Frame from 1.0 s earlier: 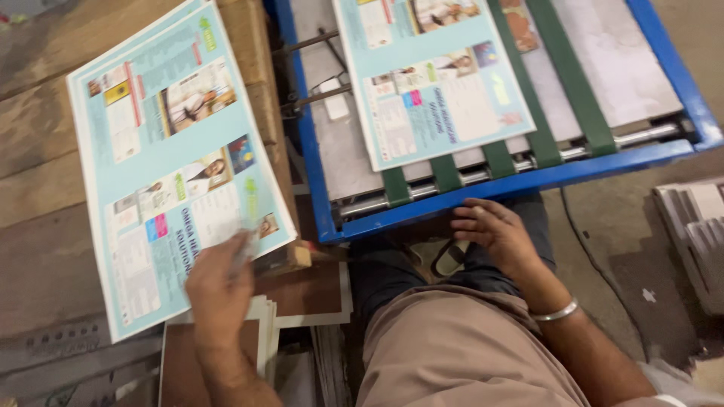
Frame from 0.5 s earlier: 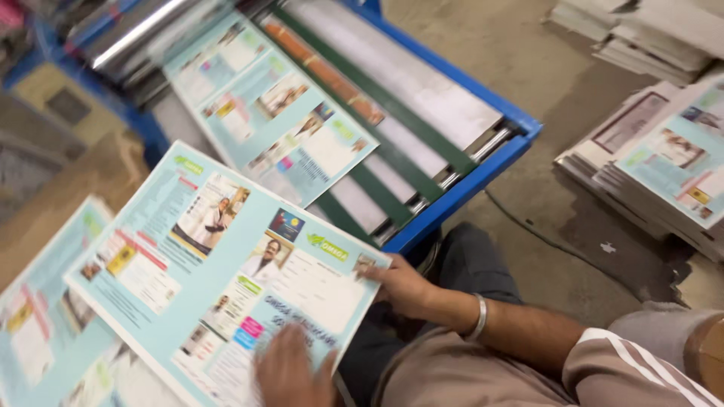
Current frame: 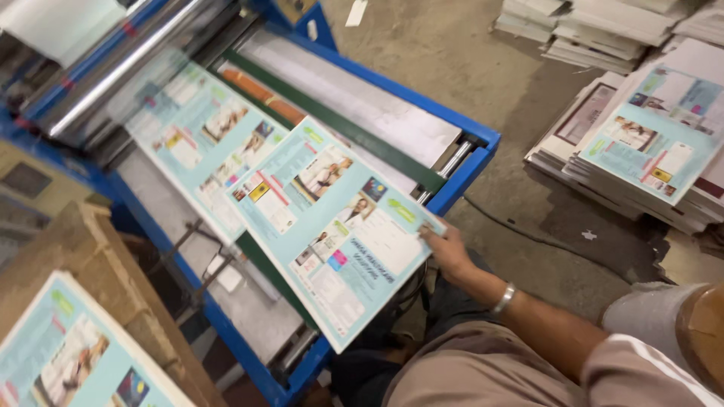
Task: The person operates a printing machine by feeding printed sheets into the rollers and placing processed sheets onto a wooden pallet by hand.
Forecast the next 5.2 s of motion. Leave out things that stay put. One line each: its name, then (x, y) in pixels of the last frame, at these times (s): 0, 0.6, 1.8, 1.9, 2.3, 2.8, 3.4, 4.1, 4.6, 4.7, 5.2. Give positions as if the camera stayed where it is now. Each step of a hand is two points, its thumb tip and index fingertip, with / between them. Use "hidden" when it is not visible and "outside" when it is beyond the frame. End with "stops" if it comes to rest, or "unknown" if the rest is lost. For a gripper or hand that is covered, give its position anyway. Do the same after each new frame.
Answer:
light blue printed sheet: (334, 226) (322, 209) (245, 168) (245, 168) (245, 168) (245, 168) hidden hidden hidden hidden hidden
light blue printed sheet: (79, 362) outside (199, 283) (267, 226) (325, 212) (301, 200) (209, 161) (209, 161) (209, 161) (209, 161) hidden
light blue printed sheet: hidden hidden outside outside outside outside outside (275, 205) (310, 228) (304, 222) (263, 195)
left hand: (233, 384)/(215, 372) outside/(202, 402) (298, 371)/(250, 352) (248, 400)/(202, 390) (209, 406)/(194, 395) outside/(203, 402) outside (216, 403)/(197, 381) (209, 401)/(198, 391) (210, 401)/(198, 391) outside/(198, 393)
right hand: (422, 230)/(419, 219) (427, 217)/(425, 205) (362, 241)/(363, 230) (383, 212)/(393, 207) (439, 232)/(442, 215) (399, 212)/(402, 195) (359, 242)/(351, 242) (397, 199)/(398, 186) (445, 236)/(444, 224) (438, 229)/(438, 220) (383, 203)/(379, 199)

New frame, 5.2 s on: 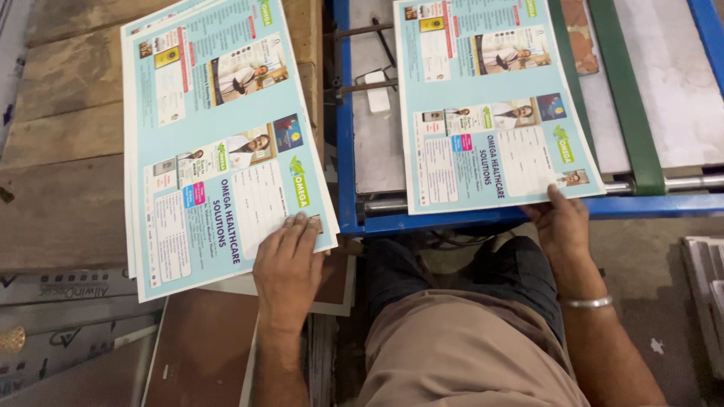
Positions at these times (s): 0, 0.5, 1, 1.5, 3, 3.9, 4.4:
light blue printed sheet: (492, 96) (474, 40) (474, 40) (474, 40) hidden hidden hidden
light blue printed sheet: (224, 141) (312, 140) (504, 105) (509, 155) outside stops
light blue printed sheet: hidden (173, 160) (173, 160) (233, 134) (395, 114) (499, 137) (512, 94)
light blue printed sheet: hidden hidden hidden hidden (226, 142) (229, 124) (227, 131)
left hand: (317, 250)/(313, 221) (406, 249)/(401, 217) (306, 234)/(306, 208) (325, 239)/(315, 213) (402, 253)/(385, 220) (274, 220)/(277, 193) (292, 252)/(279, 232)
right hand: (552, 187)/(546, 179) (446, 247)/(430, 225) (586, 197)/(600, 180) (587, 262)/(592, 250) (502, 196)/(496, 200) (580, 239)/(583, 227) (560, 209)/(560, 201)

